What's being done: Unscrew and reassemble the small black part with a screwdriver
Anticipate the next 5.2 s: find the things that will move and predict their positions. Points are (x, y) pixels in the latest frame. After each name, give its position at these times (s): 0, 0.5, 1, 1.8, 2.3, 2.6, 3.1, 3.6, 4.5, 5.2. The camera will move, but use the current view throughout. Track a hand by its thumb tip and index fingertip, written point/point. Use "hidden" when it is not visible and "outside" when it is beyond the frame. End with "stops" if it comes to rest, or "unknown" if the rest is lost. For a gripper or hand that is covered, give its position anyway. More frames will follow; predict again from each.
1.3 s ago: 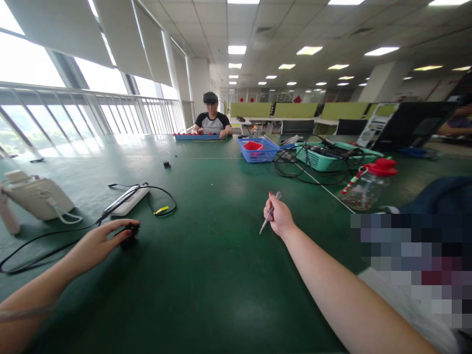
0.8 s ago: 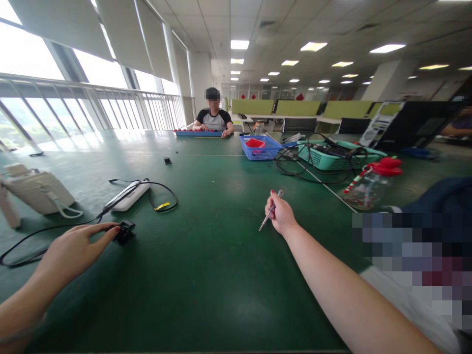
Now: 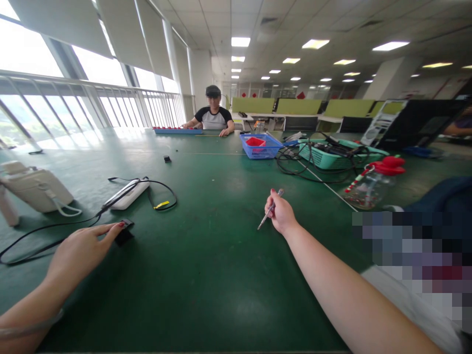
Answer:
silver precision screwdriver: (270, 209) (270, 209) (270, 210) (269, 210) (266, 207) (268, 209) (258, 217) (250, 224) (244, 240) (257, 219)
small black plastic housing: (124, 233) (124, 233) (123, 232) (129, 233) (174, 239) (236, 214) stops
left hand: (122, 225)/(116, 227) (120, 226)/(116, 228) (112, 228)/(115, 220) (125, 239)/(119, 219) (175, 239)/(178, 228) (238, 218)/(239, 204) (237, 219)/(239, 209) stops
right hand: (271, 189)/(271, 203) (272, 188)/(271, 203) (271, 189)/(270, 203) (271, 189)/(269, 204) (268, 191)/(265, 203) (271, 190)/(266, 205) (249, 211)/(249, 220) (239, 223)/(243, 228) (233, 234)/(242, 237) (248, 214)/(250, 224)

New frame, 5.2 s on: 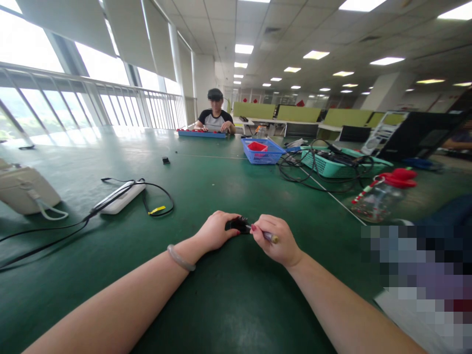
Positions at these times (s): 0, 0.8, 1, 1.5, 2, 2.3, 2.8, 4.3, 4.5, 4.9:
silver precision screwdriver: (263, 233) (267, 224) (263, 229) (272, 220) (271, 217) (267, 218) (267, 221) hidden hidden (273, 214)
tiny black and metal insert: hidden hidden hidden (255, 217) (258, 215) (258, 215) (258, 215) (258, 215) (258, 215) (253, 228)
left hand: (239, 231)/(243, 218) (240, 231)/(243, 219) (239, 231)/(243, 219) (239, 233)/(242, 217) (239, 235)/(243, 220) (240, 235)/(244, 220) (240, 237)/(243, 219) (231, 220)/(237, 213) (233, 222)/(234, 221) (255, 238)/(256, 217)
right hand: (253, 226)/(255, 238) (260, 215)/(257, 229) (254, 224)/(253, 235) (263, 212)/(261, 223) (268, 206)/(260, 218) (263, 206)/(257, 219) (258, 213)/(256, 229) unknown

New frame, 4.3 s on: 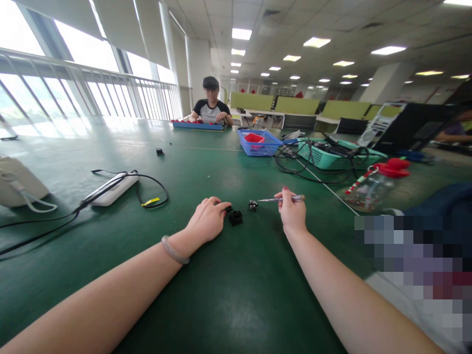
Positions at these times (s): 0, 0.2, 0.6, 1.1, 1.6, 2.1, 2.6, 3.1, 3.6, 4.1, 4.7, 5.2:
silver precision screwdriver: hidden hidden (268, 204) (280, 199) (281, 197) (278, 199) stops
small black plastic housing: (236, 217) (236, 217) (239, 222) (238, 229) (147, 221) (134, 209) (131, 218) (112, 219) (112, 219) (117, 219) (113, 229) (108, 225)
tiny black and metal insert: (253, 206) (253, 206) (247, 217) (246, 230) hidden hidden hidden (95, 206) (92, 207) hidden hidden hidden
left hand: (226, 210)/(232, 203) (228, 213)/(229, 212) (250, 228)/(251, 207) (247, 236)/(249, 227) (154, 224)/(157, 215) (134, 212)/(137, 197) (140, 222)/(143, 213) (102, 209)/(103, 195) (108, 208)/(105, 199) (117, 212)/(117, 203) (126, 228)/(110, 205) (93, 226)/(87, 208)

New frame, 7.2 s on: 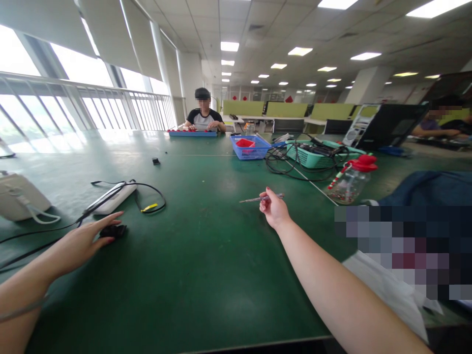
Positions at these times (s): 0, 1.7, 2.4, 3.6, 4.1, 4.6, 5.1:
silver precision screwdriver: (262, 199) (259, 202) (257, 210) stops
small black plastic housing: (114, 231) (239, 226) (239, 226) (237, 230) stops
right hand: (266, 186)/(263, 196) (267, 186)/(261, 200) (258, 191)/(255, 213) (261, 188)/(256, 209) stops

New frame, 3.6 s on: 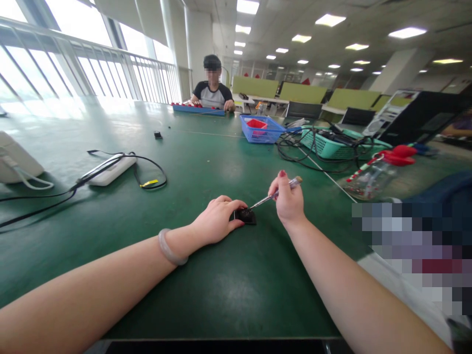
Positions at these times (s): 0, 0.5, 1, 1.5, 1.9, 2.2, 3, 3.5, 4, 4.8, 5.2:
right hand: (282, 172)/(271, 196) (283, 171)/(270, 194) (283, 171)/(270, 194) (278, 172)/(269, 193) (277, 172)/(270, 194) (277, 172)/(270, 194) (274, 173)/(269, 193) (273, 173)/(269, 193) (270, 182)/(269, 193) (268, 174)/(271, 188) (268, 175)/(271, 190)

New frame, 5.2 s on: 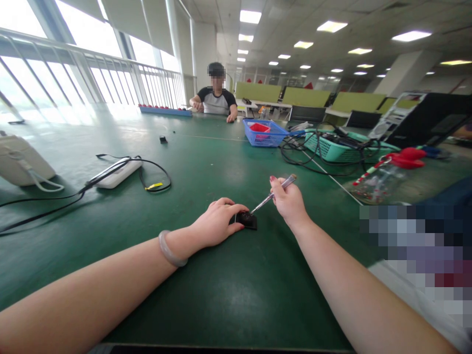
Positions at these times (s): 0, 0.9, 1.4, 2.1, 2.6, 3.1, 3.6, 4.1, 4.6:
silver precision screwdriver: (273, 195) (274, 194) (274, 194) (273, 195) (272, 194) (272, 194) (268, 192) (265, 194) (263, 197)
right hand: (271, 177)/(274, 193) (271, 178)/(273, 194) (272, 178)/(273, 195) (271, 177)/(272, 192) (270, 177)/(270, 182) (266, 181)/(284, 166) (280, 175)/(279, 165) (274, 179)/(276, 175) (268, 187)/(271, 180)

